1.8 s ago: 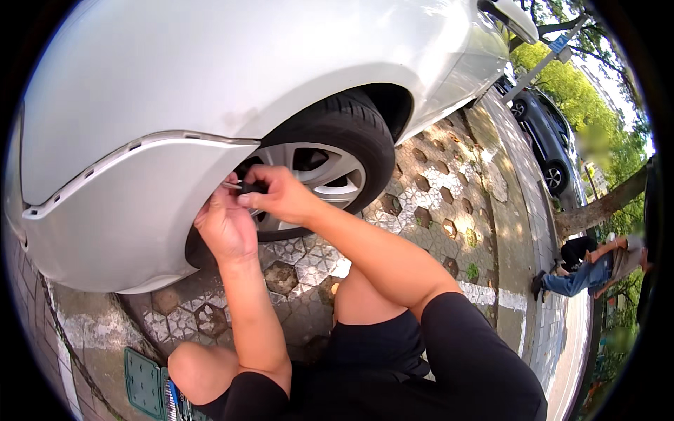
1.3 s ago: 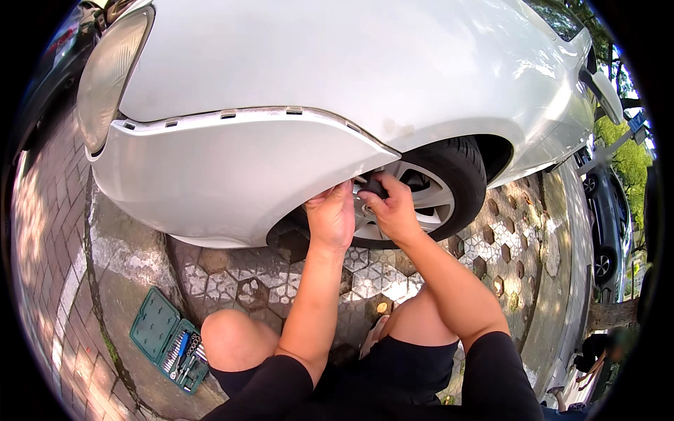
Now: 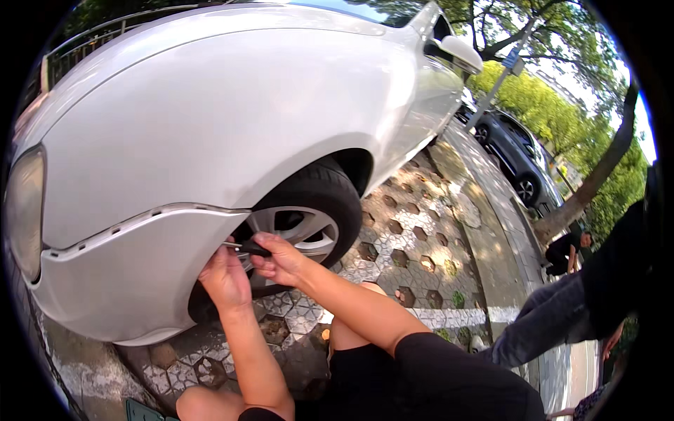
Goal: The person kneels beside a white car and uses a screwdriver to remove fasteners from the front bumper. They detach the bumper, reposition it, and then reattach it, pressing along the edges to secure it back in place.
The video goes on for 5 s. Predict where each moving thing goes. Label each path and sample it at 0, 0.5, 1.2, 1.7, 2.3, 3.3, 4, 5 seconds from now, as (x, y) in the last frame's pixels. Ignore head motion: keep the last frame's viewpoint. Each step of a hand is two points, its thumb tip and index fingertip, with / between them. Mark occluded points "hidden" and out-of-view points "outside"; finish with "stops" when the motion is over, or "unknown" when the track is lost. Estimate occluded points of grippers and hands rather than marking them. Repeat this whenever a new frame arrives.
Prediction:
black-handled screwdriver: (249, 247) (242, 252) (260, 249) (258, 251) (261, 252) (258, 249) (259, 256) (261, 238)
right hand: (258, 235)/(256, 242) (246, 264)/(248, 248) (267, 229)/(253, 244) (266, 234)/(250, 249) (263, 242)/(257, 259) (268, 236)/(261, 245) (269, 244)/(259, 256) (273, 235)/(268, 230)

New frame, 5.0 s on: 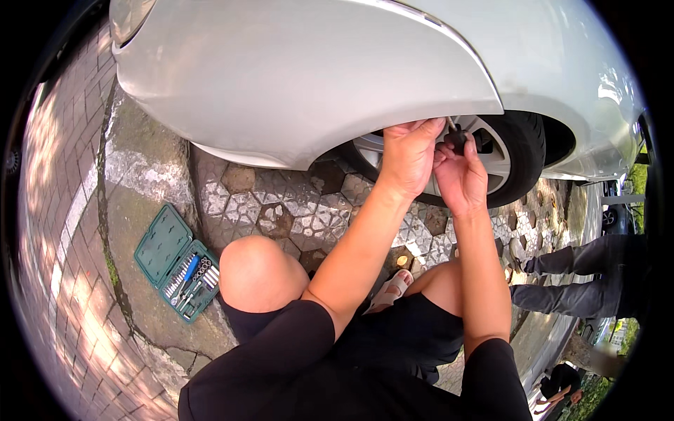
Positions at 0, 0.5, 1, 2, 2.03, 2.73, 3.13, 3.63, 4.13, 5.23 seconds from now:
black-handled screwdriver: (455, 137) (441, 144) (446, 151) (439, 149) (441, 150) (443, 149) (443, 149) (452, 149) (452, 161) hidden
left hand: (443, 116)/(437, 99) (449, 117)/(445, 95) (454, 117)/(448, 91) (451, 112)/(447, 92) (451, 112)/(448, 93) (452, 112)/(449, 100) (454, 116)/(452, 101) (456, 118)/(454, 100) (457, 125)/(459, 112) (239, 235)/(223, 242)
right hand: (471, 143)/(465, 134) (471, 139)/(445, 126) (469, 142)/(445, 132) (470, 137)/(445, 137) (470, 139)/(446, 139) (475, 145)/(454, 136) (477, 149)/(453, 139) (477, 144)/(462, 133) (473, 156)/(449, 146) (279, 249)/(279, 240)

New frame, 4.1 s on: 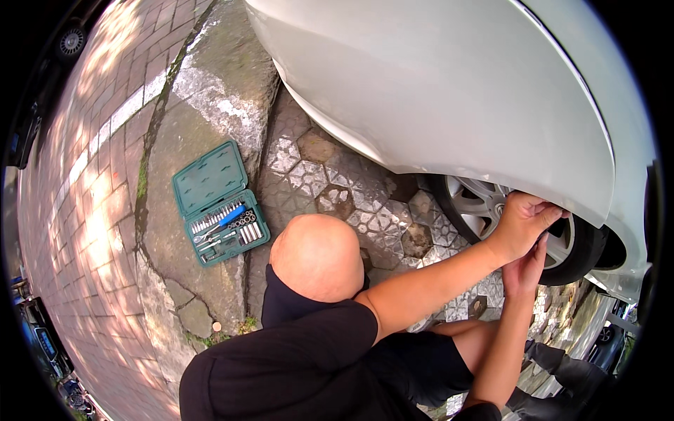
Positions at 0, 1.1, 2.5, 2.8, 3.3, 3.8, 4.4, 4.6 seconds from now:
black-handled screwdriver: (540, 238) hidden (301, 236) (301, 236) (301, 236) hidden hidden hidden
white car front bumper: (442, 93) (442, 93) (450, 129) (449, 123) (418, 101) (415, 88) (397, 91) (386, 91)
left hand: (559, 210)/(565, 199) (291, 200)/(271, 200) outside outside outside outside outside outside
right hand: (546, 234)/(529, 214) (327, 232)/(329, 222) (576, 252)/(558, 273) (576, 250)/(557, 272) (574, 256)/(557, 275) (573, 240)/(564, 238) (578, 248)/(571, 241) (572, 260)/(564, 263)

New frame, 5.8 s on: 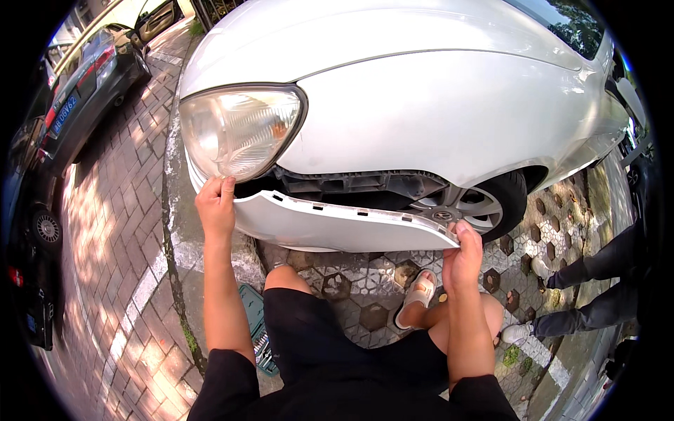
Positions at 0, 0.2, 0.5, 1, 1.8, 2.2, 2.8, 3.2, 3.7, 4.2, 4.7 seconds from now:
white car front bumper: (321, 225) (320, 227) (313, 228) (317, 229) (314, 226) (308, 228) (310, 229) (310, 228) (314, 227) (314, 217) (310, 216)
left hand: (232, 177)/(223, 196) (232, 178)/(224, 197) (235, 178)/(227, 196) (233, 178)/(225, 197) (231, 178)/(227, 196) (233, 179)/(226, 197) (237, 177)/(230, 194) (240, 176)/(233, 194) (242, 174)/(236, 194) stops
right hand: (461, 226)/(456, 240) (460, 228)/(458, 242) (464, 228)/(460, 241) (462, 234)/(461, 250) (461, 234)/(459, 248) (463, 232)/(463, 245) (470, 230)/(464, 230) (474, 228)/(466, 230) (478, 222)/(469, 226) (488, 214)/(472, 205) (490, 220)/(473, 210)

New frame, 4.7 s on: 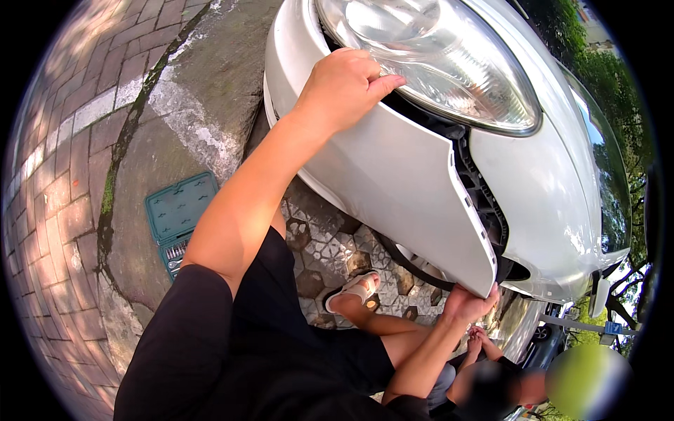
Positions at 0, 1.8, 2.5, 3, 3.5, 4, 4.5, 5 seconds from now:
white car front bumper: (392, 174) (397, 183) (402, 187) (388, 184) (384, 186) (387, 185) (390, 187) (387, 180)
left hand: (401, 83)/(361, 86) (385, 84)/(343, 82) (379, 78)/(340, 77) (378, 78)/(341, 78) (380, 84)/(342, 82) (382, 87)/(344, 84) (388, 90)/(349, 87) (384, 82)/(340, 81)
right hand: (496, 285)/(490, 270) (485, 233)/(476, 236) (481, 232)/(468, 244) (442, 235)/(443, 227) (444, 235)/(439, 222) (450, 236)/(446, 222) (453, 230)/(450, 221) (450, 229)/(449, 214)

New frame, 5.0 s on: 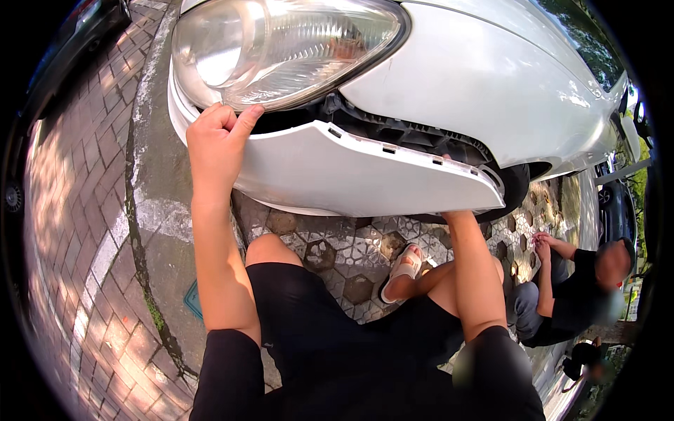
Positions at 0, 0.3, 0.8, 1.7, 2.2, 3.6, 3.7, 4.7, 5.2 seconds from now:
left hand: (260, 108)/(229, 136) (259, 103)/(226, 135) (255, 104)/(222, 135) (272, 109)/(245, 133) (269, 110)/(242, 134) (260, 109)/(234, 135) stops
right hand: (444, 171)/(436, 157) (441, 176)/(435, 162) (428, 186)/(420, 173) (442, 181)/(430, 173) (445, 176)/(429, 170) (420, 191)/(413, 182) stops

